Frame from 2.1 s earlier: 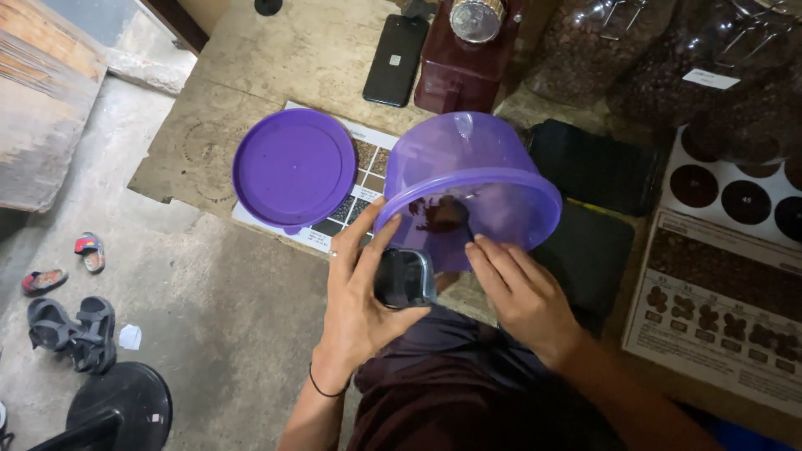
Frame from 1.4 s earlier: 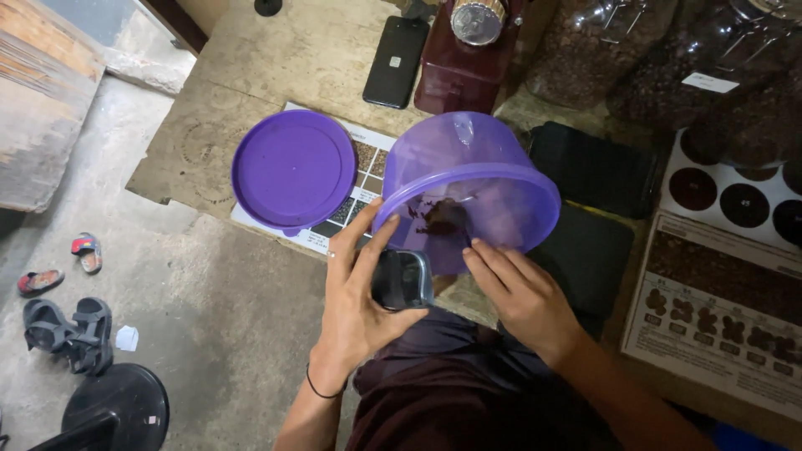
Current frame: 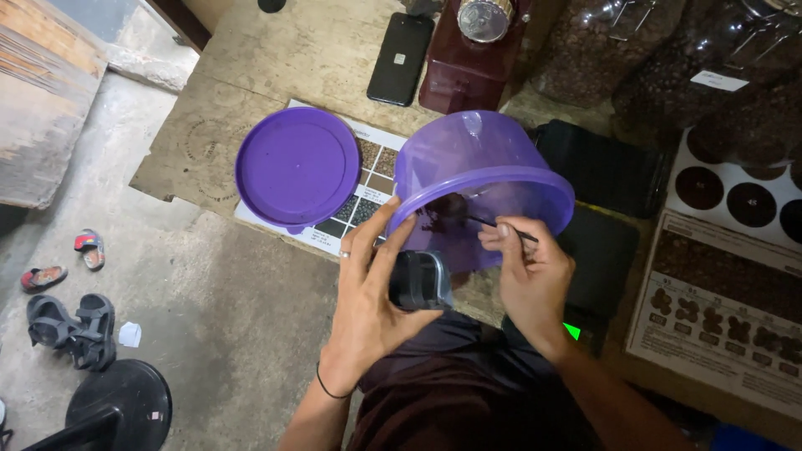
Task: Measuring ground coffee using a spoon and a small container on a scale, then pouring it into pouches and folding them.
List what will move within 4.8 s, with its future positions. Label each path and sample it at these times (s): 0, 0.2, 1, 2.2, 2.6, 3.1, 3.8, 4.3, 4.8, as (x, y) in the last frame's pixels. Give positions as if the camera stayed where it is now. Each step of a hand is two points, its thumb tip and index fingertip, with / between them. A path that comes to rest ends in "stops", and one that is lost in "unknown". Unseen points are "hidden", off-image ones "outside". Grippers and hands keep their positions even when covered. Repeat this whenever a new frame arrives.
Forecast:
translucent purple plastic container: (480, 190) (472, 187) (459, 188) (469, 204) (487, 216) (581, 171) (608, 132) (613, 132) (559, 164)
black plastic spoon: (482, 222) (490, 224) (439, 288) (609, 197) hidden hidden hidden hidden hidden
black coffee pouch: (419, 281) (406, 266) (397, 257) (401, 256) (406, 261) (438, 264) (470, 263) (455, 234) (466, 235)
left hand: (454, 301)/(412, 218) (440, 287)/(402, 209) (435, 270)/(390, 204) (441, 277)/(393, 203) (452, 282)/(405, 206) (471, 295)/(442, 236) (493, 260)/(472, 230) (471, 239)/(441, 193) (530, 232)/(410, 169)
right hand: (505, 227)/(497, 223) (521, 233)/(515, 230) (462, 332)/(456, 317) (661, 141)/(602, 148) (549, 187)/(584, 185) (702, 180)/(719, 209) (743, 157)/(772, 191) (746, 161)/(754, 189) (682, 185)/(690, 222)

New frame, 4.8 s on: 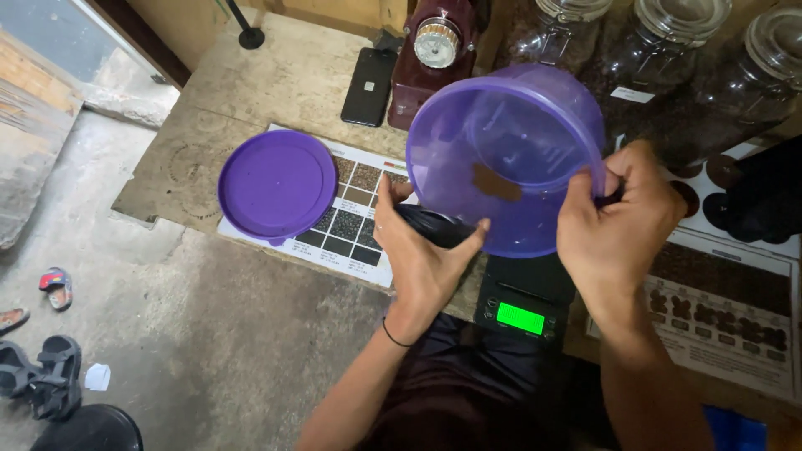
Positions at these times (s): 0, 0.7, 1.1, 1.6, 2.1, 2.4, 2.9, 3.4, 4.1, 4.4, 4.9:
translucent purple plastic container: (505, 160) (552, 117) (542, 119) (535, 117) (530, 111) (525, 102) (524, 90) (525, 83) (506, 79) (499, 85) (552, 85)
black plastic spoon: hidden hidden hidden hidden (612, 192) (599, 185) (579, 187) (559, 189) (534, 197) (528, 210) hidden
black coffee pouch: (434, 227) (450, 218) (453, 215) (458, 211) (459, 203) (461, 197) (461, 190) (462, 184) (459, 178) (453, 180) (402, 194)
left hand: (487, 221)/(382, 172) (475, 238)/(441, 202) (471, 233)/(431, 196) (477, 228)/(435, 194) (481, 220)/(438, 186) (484, 213)/(438, 181) (488, 203)/(439, 176) (485, 199)/(440, 176) (485, 188)/(437, 166) (483, 189)/(431, 161) (451, 197)/(402, 171)
right hand: (601, 171)/(608, 198) (670, 161)/(668, 198) (655, 148)/(654, 192) (638, 142)/(634, 190) (626, 154)/(617, 189) (616, 140)/(610, 177) (614, 132)/(598, 170) (611, 143)/(592, 180) (577, 141)/(568, 189) (571, 140)/(558, 199) (670, 109)/(677, 145)

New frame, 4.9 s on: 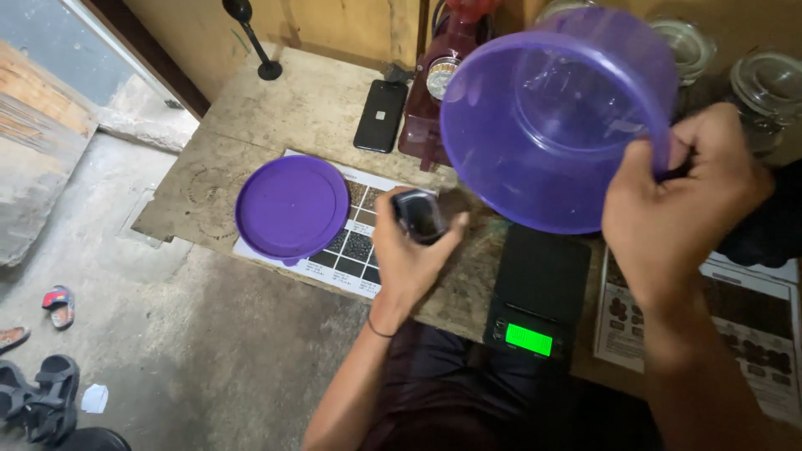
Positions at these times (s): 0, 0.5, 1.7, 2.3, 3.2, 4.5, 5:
translucent purple plastic container: (559, 120) (480, 201) (428, 211) stops
black coffee pouch: (419, 217) (331, 240) (461, 260) (515, 226) (599, 252) stops
left hand: (465, 221)/(419, 196) (367, 215)/(324, 216) (512, 267)/(465, 226) (577, 241)/(519, 189) (571, 232)/(579, 243) (534, 258)/(527, 220) (583, 258)/(579, 216)
right hand: (667, 144)/(676, 176) (540, 173)/(557, 183) (513, 162)/(490, 151) (585, 269)/(586, 225) (620, 259)/(625, 262) (653, 273)/(626, 280) (637, 266)/(646, 236)

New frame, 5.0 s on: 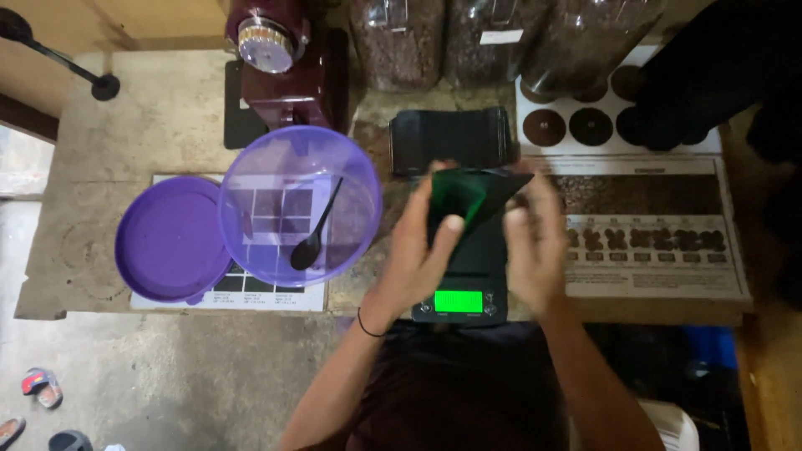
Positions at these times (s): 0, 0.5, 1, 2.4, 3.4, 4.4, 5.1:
black coffee pouch: (474, 204) (474, 197) (478, 206) (516, 253) (682, 161) (685, 146) (681, 151)
left hand: (456, 218)/(444, 170) (488, 210)/(474, 176) (456, 182)/(464, 203) (546, 216)/(537, 227) (706, 137)/(696, 144) (681, 152)/(672, 143) (637, 135)/(621, 149)
right hand: (519, 207)/(525, 169) (504, 190)/(506, 190) (503, 185)/(511, 188) (544, 220)/(548, 228) (743, 163)/(733, 180) (711, 154)/(743, 148) (737, 154)/(785, 181)

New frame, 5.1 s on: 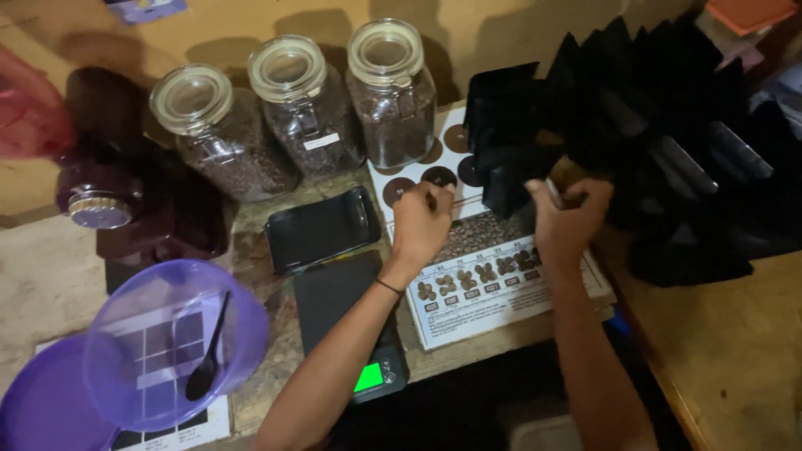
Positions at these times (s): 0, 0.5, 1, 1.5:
left hand: (449, 189)/(447, 202) (345, 234)/(336, 229) (274, 323)/(302, 289) (206, 383)/(258, 379)
right hand: (534, 181)/(573, 192) (334, 346)/(316, 286) (329, 247)/(339, 253) (328, 210)/(336, 198)

